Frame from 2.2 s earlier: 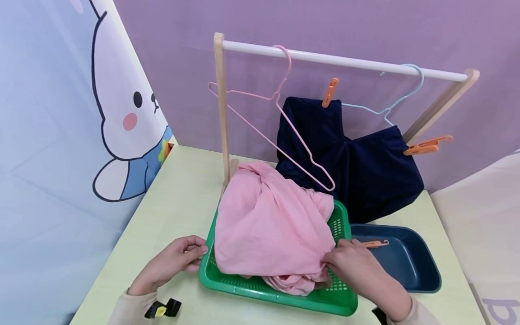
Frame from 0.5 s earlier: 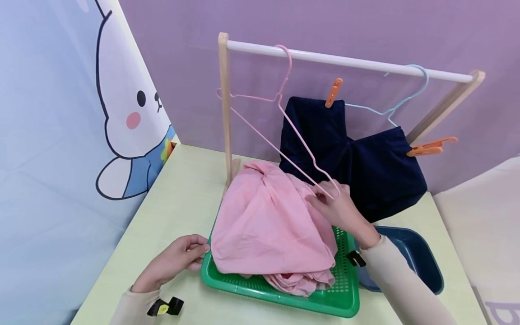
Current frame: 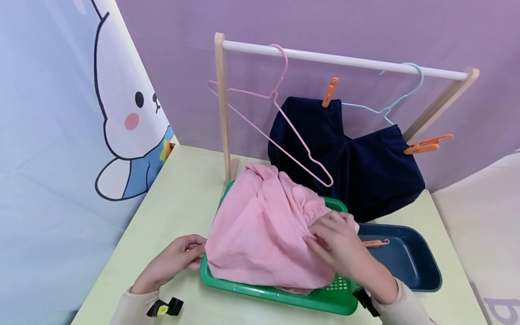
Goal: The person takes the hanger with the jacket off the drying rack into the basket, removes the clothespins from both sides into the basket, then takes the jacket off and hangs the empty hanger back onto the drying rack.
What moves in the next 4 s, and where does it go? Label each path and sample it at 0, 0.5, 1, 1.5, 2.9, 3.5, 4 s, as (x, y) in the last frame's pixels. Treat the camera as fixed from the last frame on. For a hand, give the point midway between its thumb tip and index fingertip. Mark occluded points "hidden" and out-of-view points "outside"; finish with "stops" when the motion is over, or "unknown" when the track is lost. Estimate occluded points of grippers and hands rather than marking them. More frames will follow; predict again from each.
right hand: (304, 239) (299, 264) (285, 215) (270, 176) (320, 278) (291, 260) (293, 260)

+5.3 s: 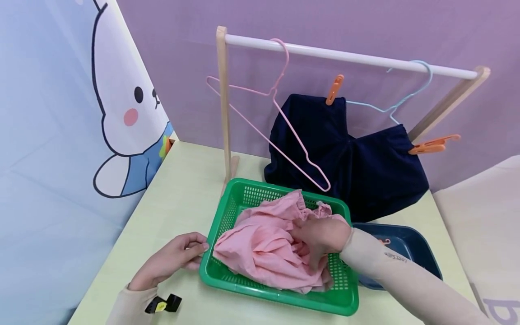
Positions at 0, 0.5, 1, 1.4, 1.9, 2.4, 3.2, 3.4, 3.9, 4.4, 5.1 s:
pink garment: (275, 244) (284, 226) (271, 238) (271, 237) (276, 240) (262, 238) (283, 251) stops
light blue hanger: (389, 111) (389, 111) (389, 111) (389, 111) (389, 111) (389, 111) (389, 111) (389, 111) (389, 111) (386, 112) (397, 100)
orange clothespin: (431, 145) (431, 145) (431, 145) (431, 145) (431, 145) (431, 145) (431, 145) (431, 145) (431, 145) (431, 145) (451, 133)
left hand: (207, 249) (208, 249) (207, 249) (207, 248) (208, 249) (207, 250) (210, 225) (219, 216) (263, 187) (301, 174) (294, 170)
right hand: (298, 254) (224, 263) (275, 247) (278, 247) (299, 233) (272, 246) (305, 232) (321, 225) (413, 182) (420, 169) (448, 156)

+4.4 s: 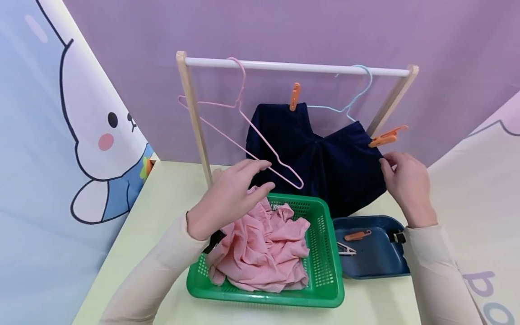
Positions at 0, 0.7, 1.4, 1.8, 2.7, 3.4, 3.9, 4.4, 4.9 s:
navy jacket: (317, 162) (322, 159) (354, 171) (380, 182) (312, 200) (277, 224) stops
light blue hanger: (344, 111) (352, 100) (400, 129) (429, 154) (300, 176) (254, 219) (257, 230) (256, 222) (256, 222)
orange clothespin: (385, 138) (401, 124) (463, 142) (495, 153) (371, 176) (313, 225) (311, 236) (302, 233) (299, 231)
orange clothespin: (295, 97) (296, 91) (329, 128) (356, 166) (236, 188) (198, 222) (205, 232) (209, 228) (209, 228)
left hand: (271, 175) (265, 172) (291, 141) (319, 182) (217, 204) (181, 237) (187, 245) (187, 244) (186, 235)
right hand: (382, 159) (401, 145) (461, 158) (484, 166) (386, 193) (326, 241) (321, 251) (322, 231) (323, 230)

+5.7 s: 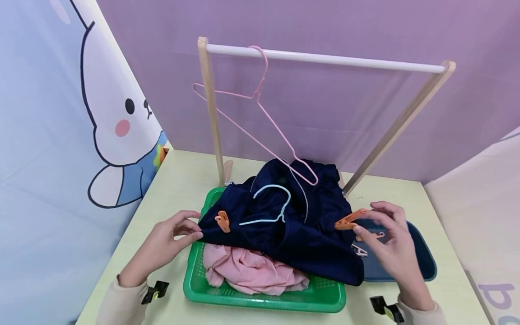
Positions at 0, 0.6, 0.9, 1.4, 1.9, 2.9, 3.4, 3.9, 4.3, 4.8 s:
navy jacket: (289, 225) (290, 225) (290, 225) (289, 225) (284, 209) (302, 222) (302, 222) (281, 208) (289, 225) hidden
orange clothespin: (347, 222) (380, 227) (359, 252) stops
orange clothespin: (223, 221) (223, 221) (223, 221) (223, 221) (223, 221) (221, 216) (219, 215) (279, 225) (358, 213) (377, 226)
right hand: (358, 224) (379, 227) (383, 227) (346, 221) (267, 228) (220, 215) (217, 217) (280, 227) (358, 215) (377, 227)

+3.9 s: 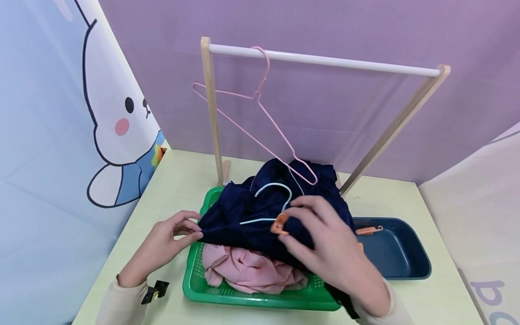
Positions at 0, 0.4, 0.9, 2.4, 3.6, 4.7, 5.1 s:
navy jacket: (280, 208) (288, 225) hidden (290, 221) (292, 219) stops
light blue hanger: (276, 215) (276, 215) (276, 215) (284, 212) (257, 204) (259, 194) (270, 200)
orange clothespin: (279, 224) (356, 212) (374, 225) hidden hidden hidden hidden
right hand: (281, 225) (356, 214) (374, 226) (322, 234) (319, 227) (356, 242) (337, 256)

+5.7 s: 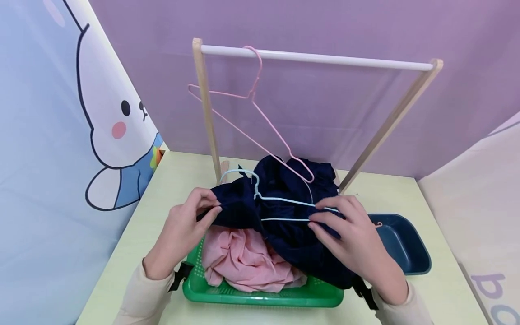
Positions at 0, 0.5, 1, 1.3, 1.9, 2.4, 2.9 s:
light blue hanger: (268, 207) (274, 210) (305, 208) (355, 203) (411, 186) (399, 144) (373, 107)
left hand: (215, 207) (226, 212) (238, 218) (233, 226) (192, 233) (191, 240) (191, 240)
right hand: (308, 223) (288, 205) (322, 201) (374, 196) (440, 178) (426, 136) (397, 98)

